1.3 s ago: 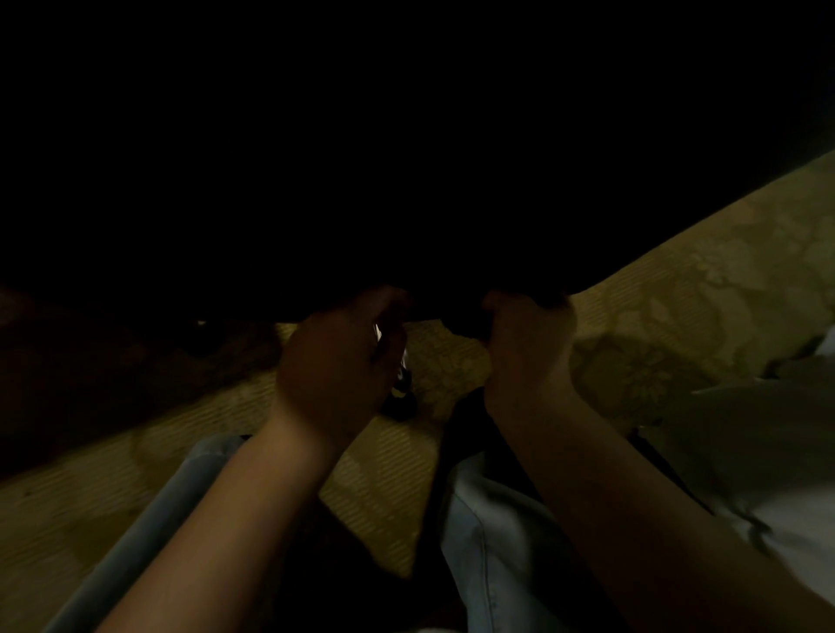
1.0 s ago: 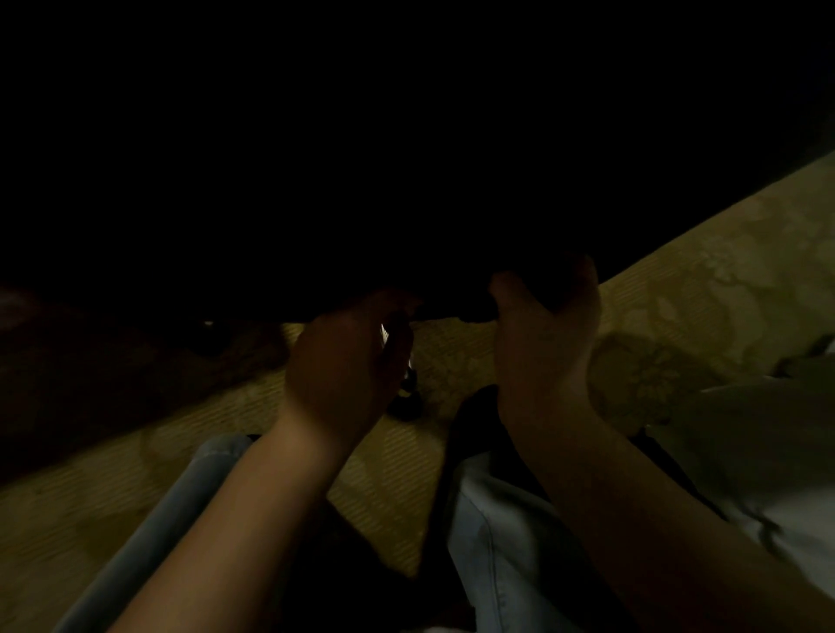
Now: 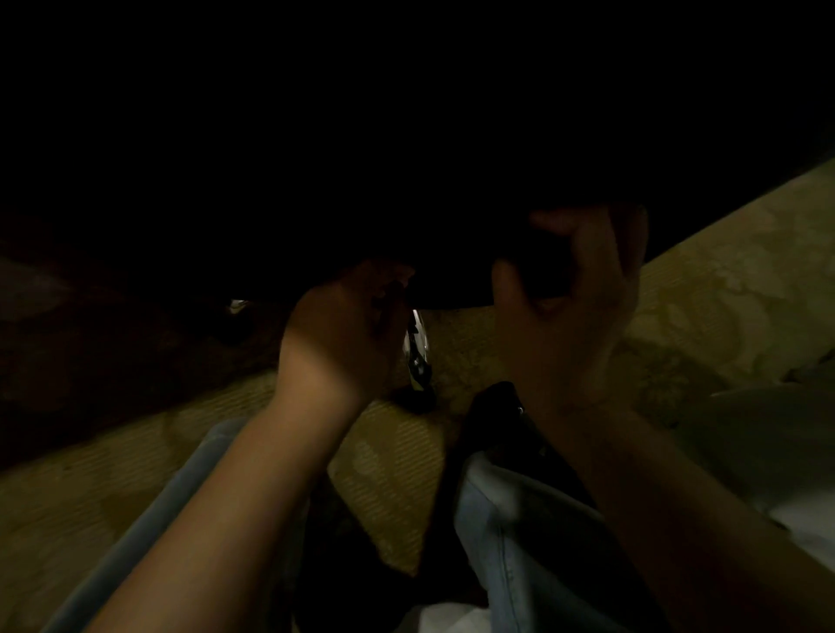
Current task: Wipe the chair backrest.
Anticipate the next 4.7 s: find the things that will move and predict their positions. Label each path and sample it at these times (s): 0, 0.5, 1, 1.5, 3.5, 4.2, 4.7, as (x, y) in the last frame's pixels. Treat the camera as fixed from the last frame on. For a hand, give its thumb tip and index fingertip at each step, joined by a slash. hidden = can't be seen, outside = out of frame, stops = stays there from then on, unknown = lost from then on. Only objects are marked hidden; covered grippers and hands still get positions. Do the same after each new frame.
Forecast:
black office chair with pink stitching: (424, 144) (410, 138) (391, 139) (386, 130) (429, 153) (461, 136) (471, 130)
dark green cloth: (538, 261) (440, 294) (437, 280) (418, 278) hidden (629, 252) (684, 253)
left hand: (398, 290)/(406, 266) (383, 288)/(385, 266) (341, 272)/(345, 261) (340, 271)/(339, 260) (417, 273)/(425, 263) (435, 277)/(438, 265) (453, 280)/(453, 274)
right hand: (508, 245)/(544, 210) (439, 289)/(433, 269) (439, 261)/(423, 241) (425, 253)/(403, 239) unknown

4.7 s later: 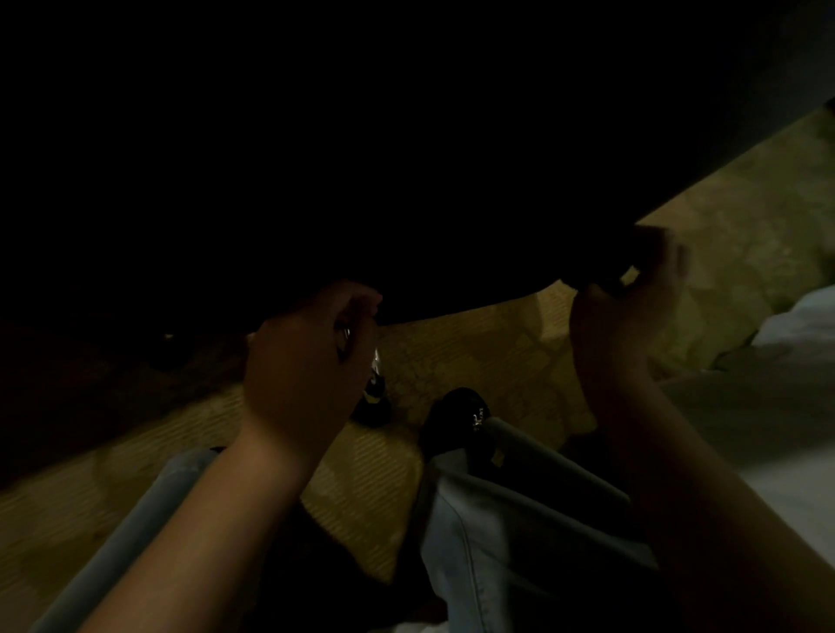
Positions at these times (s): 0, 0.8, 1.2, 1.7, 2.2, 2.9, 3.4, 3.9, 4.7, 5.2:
black office chair with pink stitching: (378, 150) (355, 127) (350, 123) (293, 107) (275, 88) (254, 15) outside outside outside hidden
dark green cloth: (600, 261) (508, 261) (369, 299) (354, 276) (242, 279) (261, 338) hidden (128, 323) (80, 342) hidden
left hand: (371, 303)/(376, 295) (313, 297)/(325, 271) (309, 301)/(306, 277) (221, 311)/(238, 278) (153, 307)/(153, 291) (70, 304)/(75, 269) outside outside outside unknown
right hand: (596, 267)/(625, 230) (480, 251)/(494, 220) (366, 289)/(355, 265) (354, 252)/(324, 214) (248, 244)/(209, 227) (290, 338)/(253, 307) unknown

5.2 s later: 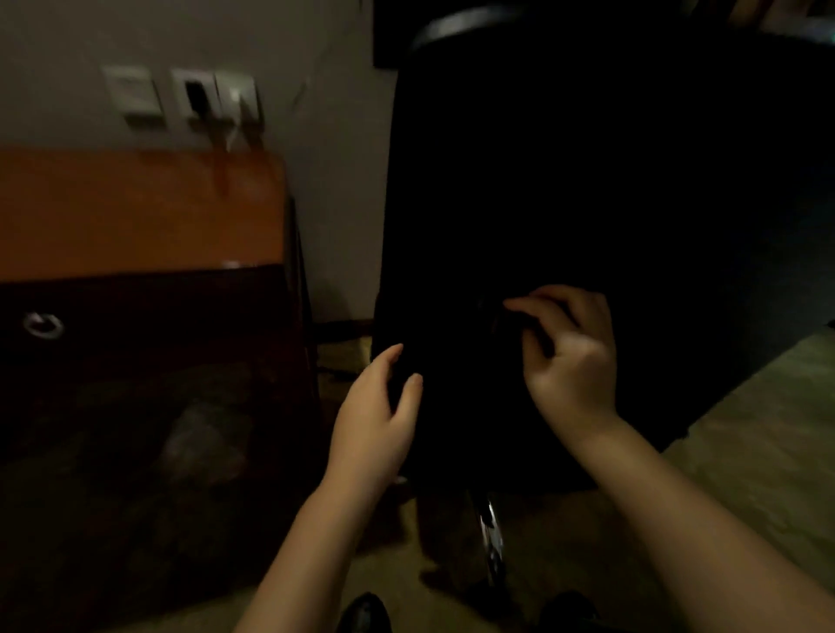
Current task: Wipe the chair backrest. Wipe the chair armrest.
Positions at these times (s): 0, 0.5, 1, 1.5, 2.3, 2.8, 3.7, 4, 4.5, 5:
black office chair with pink stitching: (561, 235) (712, 338) (715, 357) outside outside outside outside outside outside outside
dark green cloth: (511, 324) outside outside outside outside outside outside hidden hidden hidden
left hand: (418, 374)/(406, 336) (663, 24)/outside (747, 60)/(681, 74) outside/(737, 92) outside/(784, 143) outside/(801, 140) outside unknown
right hand: (533, 321)/(517, 299) outside outside outside outside outside outside unknown

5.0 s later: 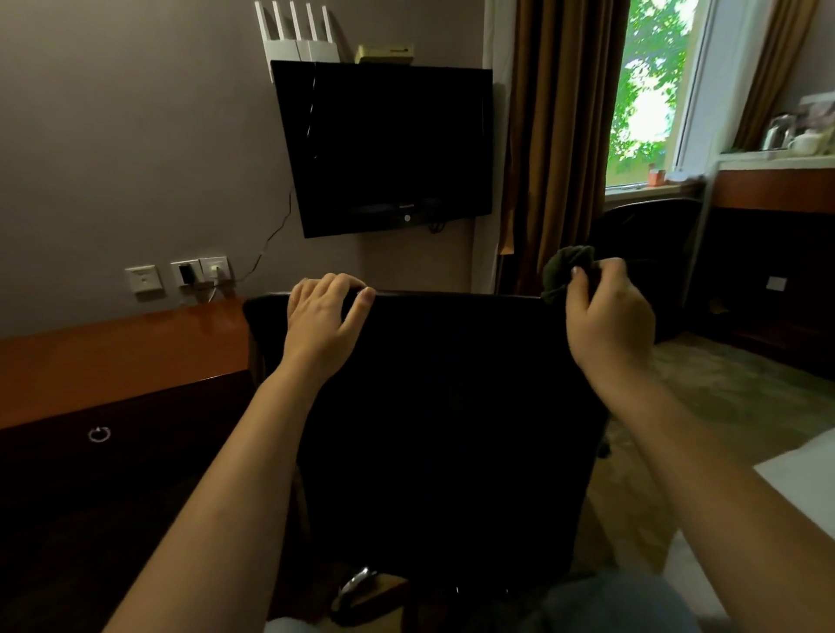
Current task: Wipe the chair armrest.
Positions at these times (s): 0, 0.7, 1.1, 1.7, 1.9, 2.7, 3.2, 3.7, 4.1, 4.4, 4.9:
black office chair with pink stitching: (450, 437) (396, 460) (377, 457) (334, 401) (314, 394) (306, 375) (320, 414) (316, 378) (308, 356) (310, 362) (325, 415)
dark green cloth: (569, 269) (422, 297) (426, 314) (310, 307) (280, 303) (254, 280) (254, 323) (260, 281) (269, 254) (245, 260) (241, 329)
left hand: (368, 286)/(366, 290) (350, 286)/(362, 301) (336, 291)/(340, 325) (252, 270)/(243, 259) (241, 269)/(233, 263) (223, 258)/(235, 270) (231, 268)/(234, 269) (221, 267)/(229, 266) (221, 267)/(228, 263) (214, 259)/(231, 269) (242, 257)/(247, 283)
right hand: (582, 265)/(595, 269) (431, 285)/(434, 296) (426, 298)/(433, 289) (313, 313)/(310, 294) (277, 310)/(271, 292) (259, 290)/(244, 274) (249, 331)/(239, 311) (263, 285)/(253, 274) (269, 253)/(264, 250) (249, 260)/(236, 255) (238, 335)/(220, 316)

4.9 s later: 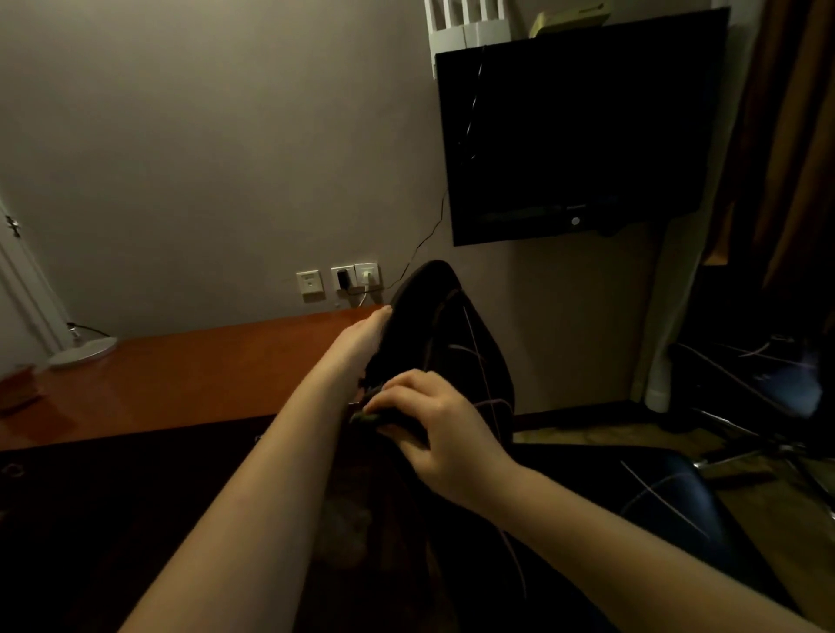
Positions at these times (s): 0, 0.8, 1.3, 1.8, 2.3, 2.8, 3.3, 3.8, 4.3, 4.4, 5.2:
black office chair with pink stitching: (476, 522) (476, 488) (474, 468) (481, 483) (480, 524) (475, 464) (469, 453) (485, 495) (479, 509) (479, 490) (475, 454)
dark green cloth: (386, 419) (432, 388) (430, 340) (439, 392) (428, 419) (431, 349) (437, 329) (437, 406) (439, 420) (435, 391) (434, 332)
left hand: (392, 306)/(395, 330) (401, 342)/(396, 322) (400, 341)/(383, 313) (402, 342)/(378, 314) (404, 344)/(382, 318) (401, 340)/(389, 317) (401, 340)/(381, 311) (403, 343)/(377, 316) (403, 346)/(381, 321) (404, 346)/(383, 320) (403, 342)/(383, 314)
right hand: (382, 428)/(363, 400) (421, 384)/(418, 370) (427, 332)/(427, 323) (434, 399)/(413, 374) (441, 449)/(424, 434) (437, 348)/(422, 331) (445, 329)/(427, 324) (434, 414)/(409, 383) (432, 424)/(417, 405) (429, 390)/(416, 375) (444, 331)/(427, 320)

